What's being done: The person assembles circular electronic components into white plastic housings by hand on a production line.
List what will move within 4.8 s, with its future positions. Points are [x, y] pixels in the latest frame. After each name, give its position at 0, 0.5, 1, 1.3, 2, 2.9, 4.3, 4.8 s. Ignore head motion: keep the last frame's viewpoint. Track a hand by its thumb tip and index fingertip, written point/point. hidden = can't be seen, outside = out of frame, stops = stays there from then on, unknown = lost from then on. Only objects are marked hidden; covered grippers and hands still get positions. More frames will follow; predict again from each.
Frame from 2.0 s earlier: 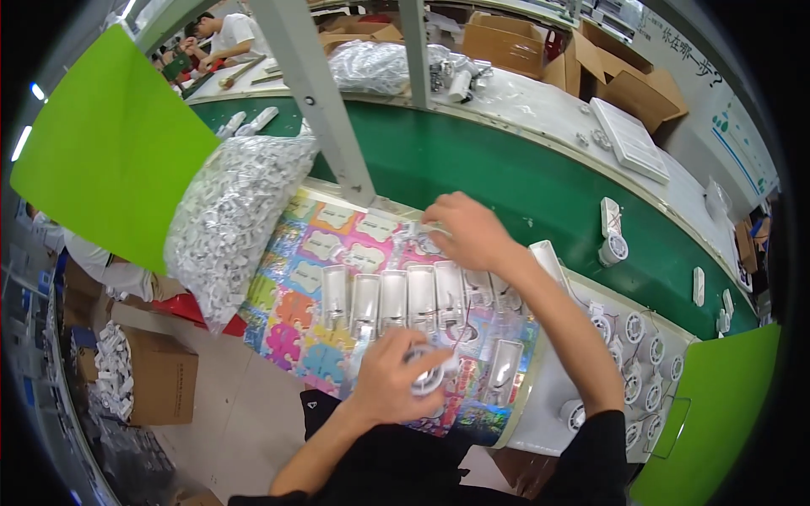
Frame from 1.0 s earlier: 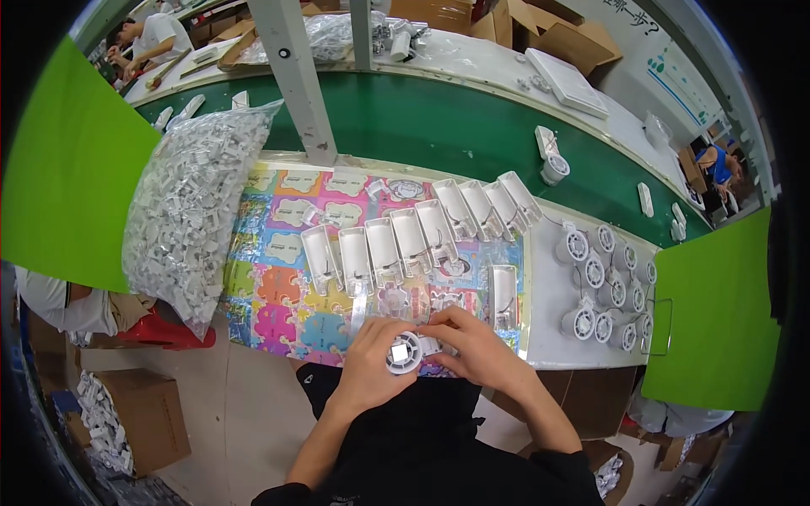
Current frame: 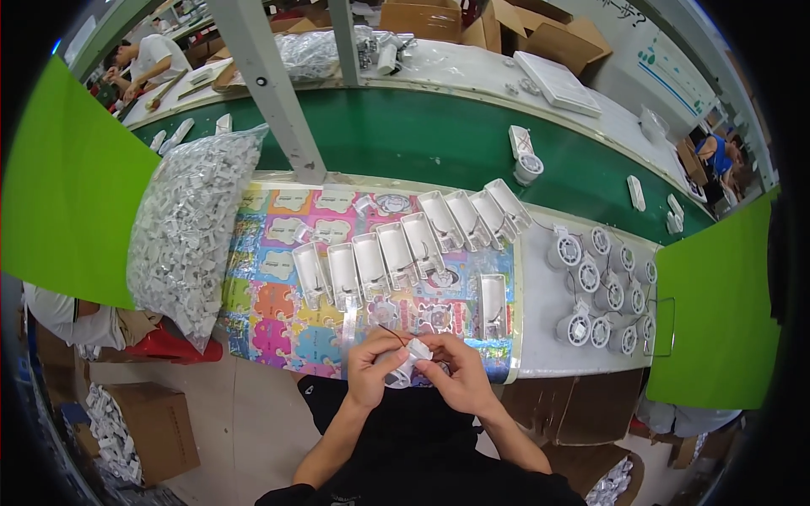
round white module: [399, 369] [409, 356] [436, 352] [444, 350] [422, 349] [430, 335] [434, 334] [462, 264]
small white clip: [419, 350] [415, 339] [448, 327] [461, 325] [393, 350] hidden hidden hidden
white plastic housing: [311, 272] [311, 272] [311, 272] [310, 279] [346, 340] [384, 347] [379, 337] [386, 259]
left hand: [406, 354]/[409, 346] [400, 341]/[405, 341] [347, 340]/[348, 309] [295, 299]/[302, 285] [343, 353]/[348, 315] [393, 363]/[398, 321] [397, 348]/[399, 324] [379, 271]/[378, 232]
right hand: [419, 365]/[417, 342] [427, 359]/[436, 338] [415, 373]/[431, 330] [438, 369]/[438, 316] [415, 374]/[410, 336] [445, 356]/[413, 334] [448, 348]/[409, 324] [464, 287]/[460, 245]

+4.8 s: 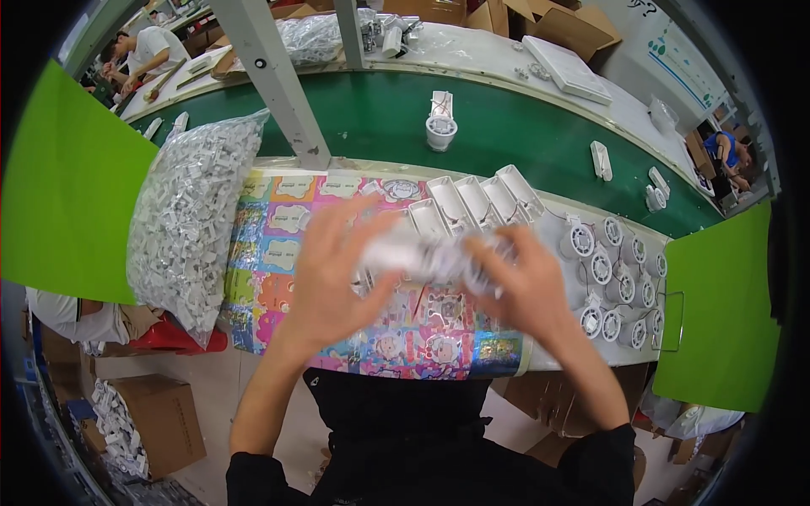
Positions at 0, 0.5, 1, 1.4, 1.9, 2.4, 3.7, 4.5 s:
round white module: [485, 263] [538, 147] [401, 120] stops
white plastic housing: [399, 257] [523, 120] [382, 91] stops
white plastic housing: [601, 161] [601, 161] [589, 148] [576, 150] [541, 191] [541, 180] stops
white plastic housing: [350, 261] [350, 261] [350, 261] [337, 275] [329, 235] [349, 289] [407, 336] [422, 289]
round white module: [578, 242] [578, 242] [578, 242] [578, 242] [578, 242] [578, 241] [462, 326] [492, 295]
left hand: [387, 263]/[387, 221] [435, 178]/[436, 165] [411, 250]/[413, 244] [382, 312]/[338, 268] [369, 269]/[341, 224] [377, 319]/[340, 278] [411, 355]/[417, 310] [411, 313]/[407, 277]
right hand: [477, 278]/[473, 235] [521, 148]/[547, 143] [580, 165]/[595, 158] [571, 176]/[581, 167] [536, 213]/[540, 208] [556, 248]/[578, 219] [471, 349]/[437, 331] [491, 301]/[469, 283]

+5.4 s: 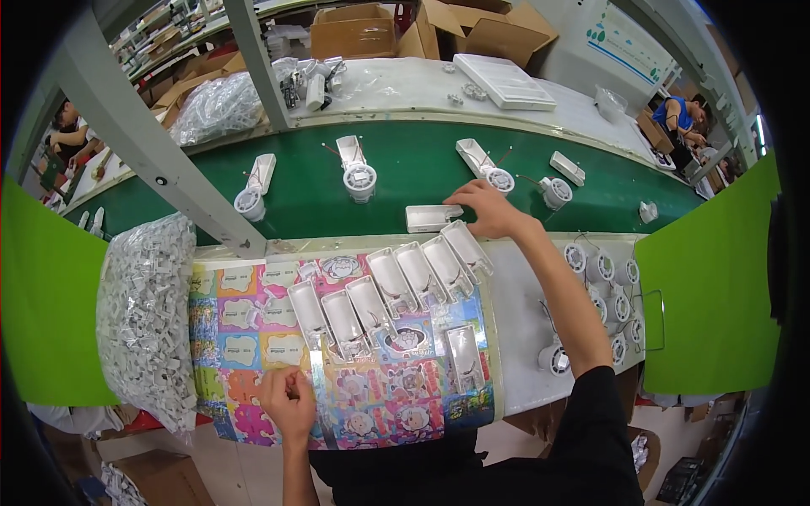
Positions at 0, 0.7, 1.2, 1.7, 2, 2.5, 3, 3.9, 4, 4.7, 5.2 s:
white plastic housing: [433, 218] [493, 253] stops
round white module: [556, 192] [556, 192] [541, 182] [342, 426] [284, 431] [284, 431] [341, 444] [360, 461] [362, 464] [403, 419] [405, 418]
small white clip: hidden hidden hidden [282, 314] [282, 321] [284, 332] [363, 426] [378, 426] [378, 429] [412, 374] [399, 386]
white plastic housing: [309, 315] [309, 315] [309, 315] [309, 315] [309, 315] [309, 315] [309, 315] [309, 315] [309, 315] [309, 315] [306, 354]
left hand: [297, 376]/[295, 374] [295, 375]/[293, 372] [294, 380]/[293, 380] [329, 403]/[318, 374] [263, 407]/[284, 400] [278, 404]/[295, 389] [377, 442]/[356, 413] [366, 428]/[369, 421] [368, 431]/[371, 425] [345, 409]/[339, 369] [298, 363]/[294, 353]
right hand: [462, 226]/[448, 202] [502, 267]/[514, 247] [522, 196]/[540, 171] [357, 429]/[323, 393] [272, 337]/[255, 319] [291, 341]/[290, 326] [367, 437]/[347, 423] [381, 441]/[371, 420] [382, 442]/[372, 420] [378, 431]/[400, 374] [389, 430]/[412, 385]

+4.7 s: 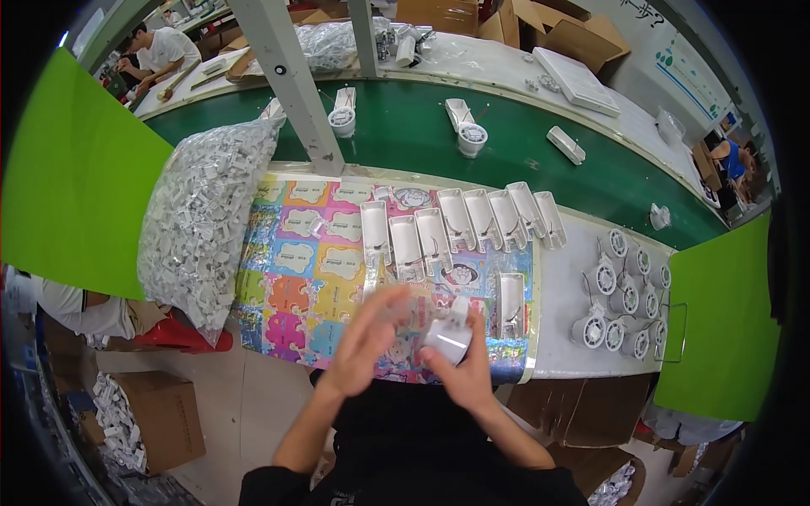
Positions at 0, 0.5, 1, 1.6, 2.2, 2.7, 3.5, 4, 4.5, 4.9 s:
round white module: [447, 340] [447, 343] [441, 318] [443, 328] [516, 255] [587, 181] [574, 176] stops
small white clip: [458, 307] [442, 319] hidden hidden hidden hidden hidden hidden hidden hidden
white plastic housing: [376, 231] [360, 270] [393, 325] [395, 322] [441, 252] [571, 160] [554, 149] stops
white plastic housing: [566, 144] [566, 144] [566, 144] [566, 144] [566, 144] [566, 144] [496, 150] [492, 323] [474, 332] [480, 343]
round white module: [589, 331] [589, 331] [589, 331] [589, 331] [589, 331] [589, 331] [589, 331] [589, 331] [581, 334] [503, 354]
left hand: [390, 324]/[393, 284] [347, 282]/[347, 271] [380, 343]/[392, 301] [407, 338]/[399, 303] [364, 301]/[355, 274] [348, 302]/[344, 300] [342, 313]/[340, 300] [433, 349]/[448, 309] [428, 346]/[444, 309] [435, 358]/[462, 317]
right hand: [413, 358]/[445, 308] [423, 362]/[454, 322] [439, 336]/[421, 312] [441, 339]/[422, 323] [495, 274]/[483, 250] [567, 190]/[583, 173] [486, 222]/[496, 188] [524, 338]/[559, 310] [562, 342]/[591, 315] [497, 381]/[477, 359]

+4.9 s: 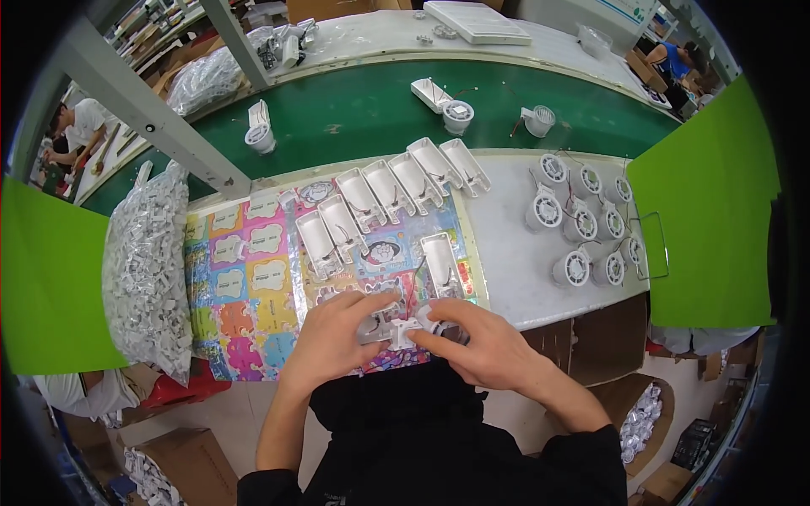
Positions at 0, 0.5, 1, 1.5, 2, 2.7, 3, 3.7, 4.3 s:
white plastic housing: [381, 325] [381, 334] [376, 323] [456, 91] [433, 84] [379, 80] stops
round white module: [443, 324] [425, 327] [424, 326] [491, 148] [447, 112] [393, 103] stops
round white module: [538, 120] [538, 120] [538, 120] [538, 120] [538, 120] [375, 229] [296, 333] [273, 343] [331, 340]
small white clip: hidden hidden hidden hidden hidden hidden hidden [251, 271] [357, 310]
left hand: [380, 343]/[393, 295] [381, 351]/[393, 306] [386, 332]/[391, 306] [323, 292]/[322, 284] [297, 302]/[296, 302] [341, 325]/[316, 296] [330, 352]/[297, 308] [305, 343]/[280, 315] [362, 335]/[337, 314]
right hand: [451, 352]/[414, 336] [441, 344]/[403, 331] [426, 340]/[401, 324] [483, 168]/[485, 128] [454, 125]/[456, 94] [403, 263]/[392, 218] [322, 357]/[301, 318] [255, 285]/[247, 266] [361, 320]/[358, 306]

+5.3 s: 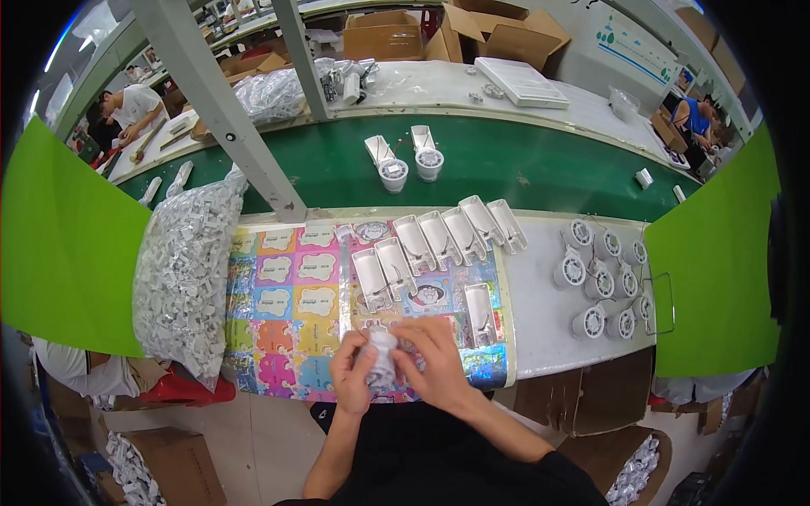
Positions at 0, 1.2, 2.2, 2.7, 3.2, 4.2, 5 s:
round white module: [381, 363] [429, 321] [427, 328] [540, 176] [500, 178] stops
white plastic housing: [371, 278] [378, 335] [379, 334] [517, 151] [488, 155] stops
white plastic housing: [480, 314] [480, 314] [480, 314] [480, 314] [480, 314] [428, 344] [422, 338]
round white module: [570, 271] [570, 271] [570, 271] [570, 271] [570, 271] [476, 334] [468, 335]
left hand: [368, 348]/[368, 342] [369, 355]/[377, 309] [398, 346]/[391, 316] [329, 323]/[324, 310] [395, 332]/[406, 318] [416, 365]/[440, 319] [438, 352]/[435, 322]
right hand: [399, 355]/[398, 333] [421, 347]/[408, 324] [435, 339]/[405, 333] [516, 186]/[539, 169] [541, 210]/[562, 191] [488, 356]/[460, 337] [472, 354]/[446, 337]

